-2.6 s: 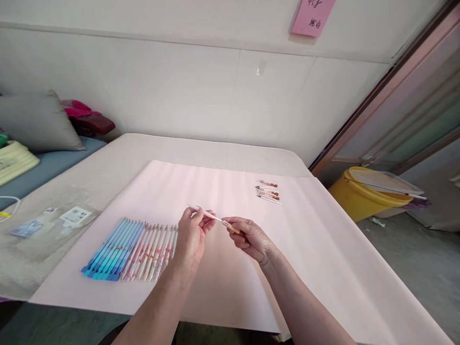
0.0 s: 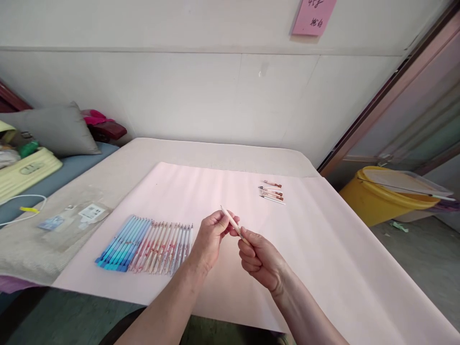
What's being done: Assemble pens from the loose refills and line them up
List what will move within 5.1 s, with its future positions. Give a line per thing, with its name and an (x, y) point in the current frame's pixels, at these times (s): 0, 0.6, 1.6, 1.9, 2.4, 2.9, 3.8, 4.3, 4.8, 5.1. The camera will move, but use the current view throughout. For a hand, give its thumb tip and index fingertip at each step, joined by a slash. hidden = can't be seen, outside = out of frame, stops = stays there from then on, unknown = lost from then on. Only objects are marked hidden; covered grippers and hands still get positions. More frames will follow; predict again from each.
cream pen with brown end: (234, 224) (231, 224) (233, 225) (235, 232) (236, 229) (235, 229) (227, 226) (224, 221) (224, 226) (224, 227)
left hand: (229, 214)/(235, 219) (227, 215)/(231, 220) (232, 217)/(236, 224) (233, 219)/(238, 224) (232, 218)/(240, 223) (232, 219)/(238, 225) (218, 211)/(221, 213) (212, 208)/(215, 209) (216, 208)/(219, 214) (215, 210)/(219, 213)
right hand: (242, 227)/(234, 235) (238, 230)/(234, 237) (239, 229)/(233, 238) (239, 233)/(234, 244) (242, 228)/(234, 242) (240, 230)/(233, 245) (249, 224)/(239, 236) (241, 244)/(239, 233) (234, 251)/(231, 241) (233, 252)/(231, 244)

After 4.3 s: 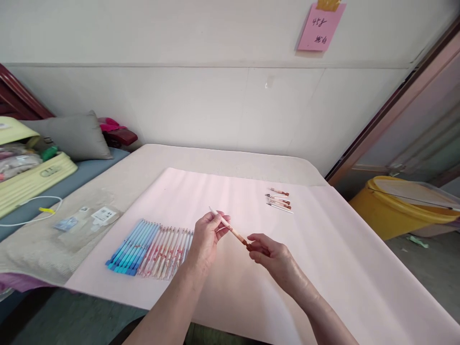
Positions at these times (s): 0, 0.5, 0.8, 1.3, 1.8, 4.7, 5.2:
cream pen with brown end: (230, 228) (230, 233) (229, 234) (228, 238) (226, 237) (199, 252) (199, 252)
left hand: (221, 214)/(224, 215) (225, 215)/(228, 221) (224, 216)/(227, 219) (227, 223)/(230, 223) (226, 221)/(229, 224) unknown
right hand: (250, 252)/(247, 240) (243, 259)/(240, 248) (242, 259)/(239, 251) (239, 265)/(239, 267) (236, 265)/(234, 257) unknown

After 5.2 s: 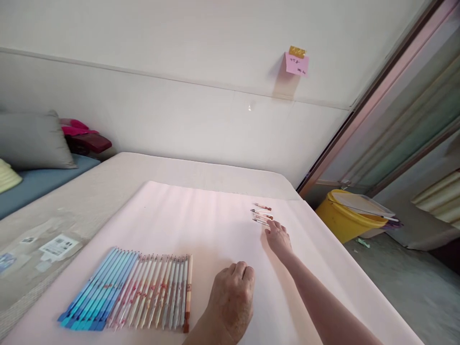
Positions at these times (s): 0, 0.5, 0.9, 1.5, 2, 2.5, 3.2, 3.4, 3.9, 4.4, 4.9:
white pen front barrel: (262, 223) (258, 227) (242, 263) (241, 266) (247, 270) (237, 264) (206, 245) (211, 249) (217, 254) (220, 256) (206, 246)
thin pen refill: hidden hidden hidden (240, 262) (246, 262) (241, 263) (233, 263) (231, 267) (232, 270) (233, 271) (240, 264)
pen rear barrel with brown end: hidden hidden hidden (246, 261) (255, 258) stops
left hand: (240, 282)/(251, 285) (237, 279)/(248, 280) (236, 263)/(240, 265) (229, 253)/(228, 254) (233, 262)/(231, 259) (237, 266)/(234, 264) (209, 243)/(209, 243) (212, 244)/(211, 243) (220, 246)/(217, 247) (222, 247)/(221, 251) (207, 243)/(207, 244)
right hand: (269, 231)/(266, 224) (265, 227)/(266, 227) (251, 265)/(250, 266) (252, 268)/(255, 270) (259, 259)/(258, 258) (247, 269)/(247, 276) (250, 273)/(247, 279) (249, 278)/(247, 284) (248, 279)/(247, 284) (248, 281)/(246, 286) (260, 277)/(258, 285)

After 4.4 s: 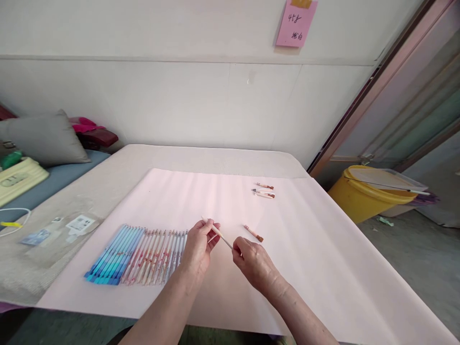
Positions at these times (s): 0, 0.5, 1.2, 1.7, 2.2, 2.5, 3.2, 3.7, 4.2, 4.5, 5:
white pen front barrel: (213, 228) (202, 220) (207, 224) (216, 226) (221, 232) (219, 234) (212, 226) (207, 222) stops
thin pen refill: (226, 241) (228, 233) (226, 237) (228, 237) (230, 241) (229, 243) (225, 235) (220, 230) stops
left hand: (214, 220)/(213, 224) (201, 217)/(201, 219) (206, 220)/(207, 218) (218, 220)/(219, 221) (222, 226)/(223, 231) (221, 228)/(219, 231) (212, 223)/(211, 223) (205, 217)/(204, 218) stops
right hand: (240, 249)/(237, 254) (246, 243)/(243, 250) (246, 249)/(242, 255) (239, 244)/(234, 249) (233, 241)/(235, 246) (232, 244)/(233, 248) (257, 226)/(256, 230) (261, 208)/(257, 204) (256, 194)/(256, 194) (254, 196)/(252, 197) (258, 197)/(256, 196)

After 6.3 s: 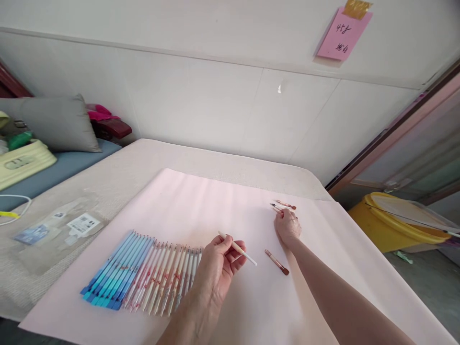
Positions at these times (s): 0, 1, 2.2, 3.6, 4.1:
white pen front barrel: (234, 245) (234, 249) (231, 243) (225, 239) (242, 248)
thin pen refill: (252, 260) (251, 264) (248, 257) (241, 253) hidden
pen rear barrel with brown end: (277, 262) (277, 262) hidden (253, 273) (255, 271)
left hand: (232, 237)/(230, 239) (231, 239)/(231, 243) (230, 235)/(230, 238) (225, 231)/(225, 236) (248, 244)/(245, 246)
right hand: (280, 214)/(279, 213) (277, 212)/(278, 213) (267, 249)/(262, 249) (257, 279)/(253, 277) (268, 285)/(261, 284)

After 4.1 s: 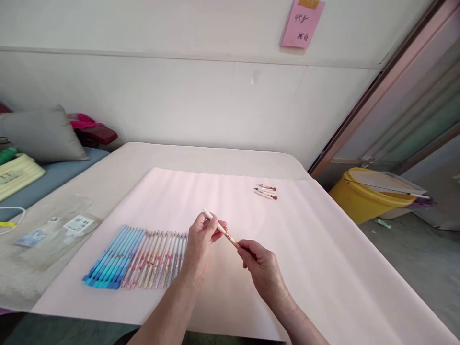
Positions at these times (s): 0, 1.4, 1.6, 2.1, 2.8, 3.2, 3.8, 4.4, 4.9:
white pen front barrel: (214, 220) (221, 222) (221, 222) (222, 223) (224, 222) (225, 220) (224, 223) (228, 224) (223, 222)
pen rear barrel with brown end: (232, 241) (240, 243) (239, 244) (240, 242) (241, 245) (241, 247) (244, 243) (252, 250) (239, 243)
left hand: (218, 216)/(219, 219) (225, 219)/(224, 218) (224, 220)/(221, 214) (227, 221)/(223, 221) (228, 223)/(226, 221) (229, 222)/(229, 220) (228, 222)/(228, 221) (235, 227)/(234, 225) (228, 224)/(228, 222)
right hand: (240, 249)/(236, 249) (241, 248)/(241, 256) (241, 248)/(241, 256) (242, 248)/(242, 257) (242, 248)/(239, 257) (244, 248)/(237, 257) (252, 237)/(242, 250) (266, 229)/(250, 231) (242, 246)/(239, 246)

